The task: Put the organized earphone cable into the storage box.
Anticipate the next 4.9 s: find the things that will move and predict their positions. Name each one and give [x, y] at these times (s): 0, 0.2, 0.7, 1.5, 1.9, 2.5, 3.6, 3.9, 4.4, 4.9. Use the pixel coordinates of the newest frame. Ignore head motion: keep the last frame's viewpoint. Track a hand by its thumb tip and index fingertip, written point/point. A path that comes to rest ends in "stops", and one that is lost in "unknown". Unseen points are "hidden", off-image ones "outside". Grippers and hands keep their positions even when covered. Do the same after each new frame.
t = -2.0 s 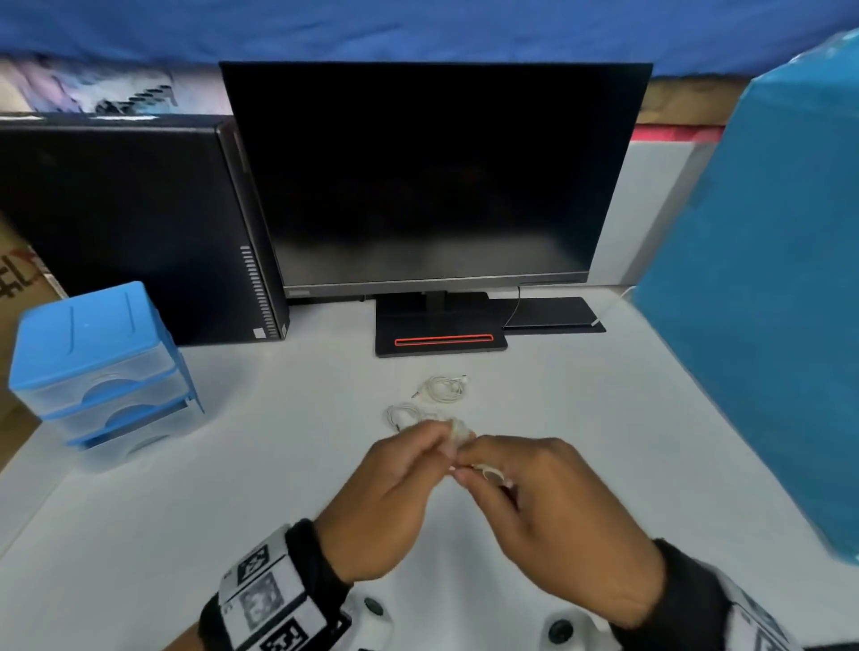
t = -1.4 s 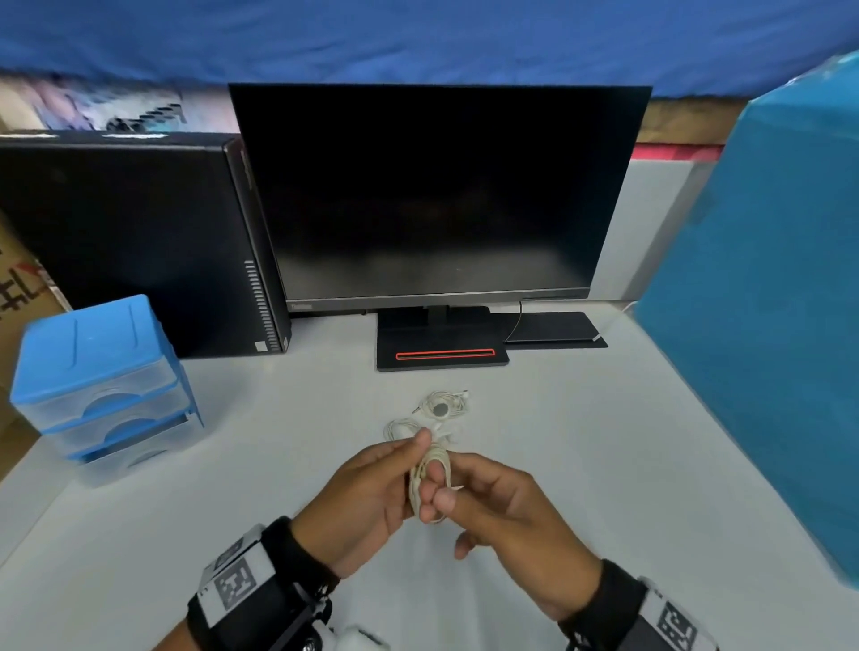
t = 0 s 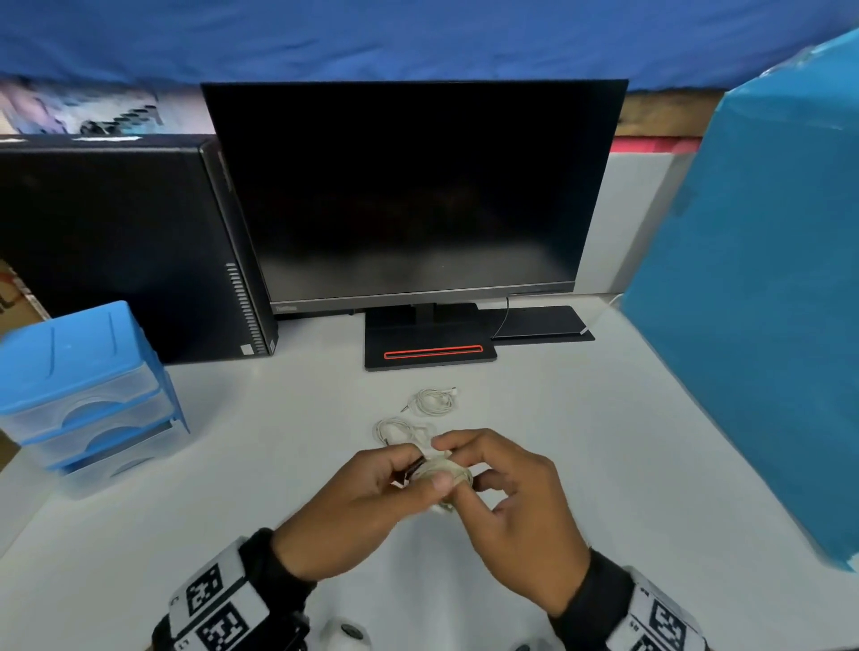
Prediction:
thick coiled white earphone cable: [440, 477] [441, 473] [442, 467] [435, 511] [435, 502] [432, 530] [238, 453] [198, 421] [160, 372] [66, 373]
top clear plastic drawer: [86, 404] [86, 404] [86, 404] [86, 404] [86, 404] [86, 404] [86, 404] [86, 404] [86, 404] [39, 416]
left hand: [444, 477]/[440, 492] [448, 499]/[441, 479] [436, 466]/[447, 446] [432, 509]/[442, 508] [439, 505]/[444, 505] [451, 480]/[455, 529] [229, 458]/[237, 434] [164, 411]/[171, 404] [89, 395]/[107, 412] [49, 395]/[85, 389]
right hand: [450, 477]/[440, 474] [449, 471]/[440, 468] [451, 465]/[439, 454] [449, 523]/[430, 486] [411, 535]/[413, 484] [427, 528]/[412, 470] [247, 450]/[247, 435] [204, 412]/[198, 402] [164, 365]/[155, 355] [71, 363]/[65, 354]

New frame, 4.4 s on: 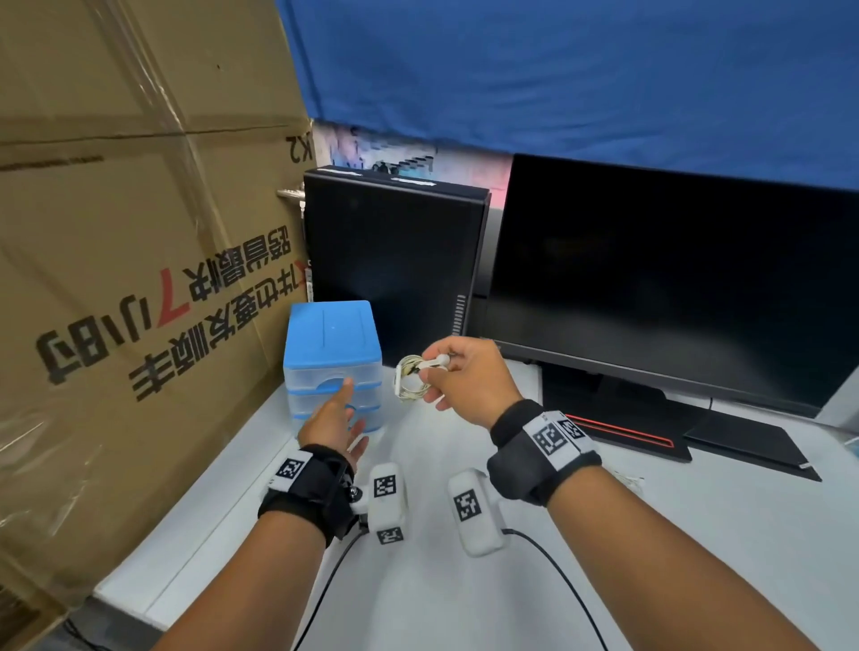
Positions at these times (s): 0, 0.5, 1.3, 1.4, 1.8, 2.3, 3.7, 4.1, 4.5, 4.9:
thick coiled white earphone cable: [413, 377] [351, 356] [338, 404] [340, 403] [340, 375] hidden hidden hidden hidden hidden
coiled white earphone cable: [594, 507] [594, 507] [594, 507] [594, 507] [594, 507] [594, 507] [431, 394] [332, 435] [344, 412] hidden
top clear plastic drawer: [333, 377] [317, 382] [327, 418] [328, 419] [339, 391] [340, 382] stops
middle clear plastic drawer: [313, 403] [313, 403] [313, 403] [313, 403] [313, 403] [313, 403] [346, 437] [323, 446] [345, 426] [345, 403]
left hand: [355, 377]/[351, 393] [336, 370]/[350, 371] [368, 427]/[375, 430] [368, 427]/[373, 431] [357, 390]/[359, 409] [348, 382]/[351, 404] [357, 436]/[362, 445] [366, 453]/[375, 449] [363, 432]/[369, 441] [350, 401]/[360, 424]
right hand: [426, 373]/[423, 364] [365, 351]/[364, 343] [345, 378]/[355, 384] [345, 369]/[347, 381] [408, 341]/[409, 357] [628, 477]/[625, 493] [435, 374]/[433, 381] [345, 420]/[341, 417] [494, 372]/[485, 368] [648, 463]/[648, 473]

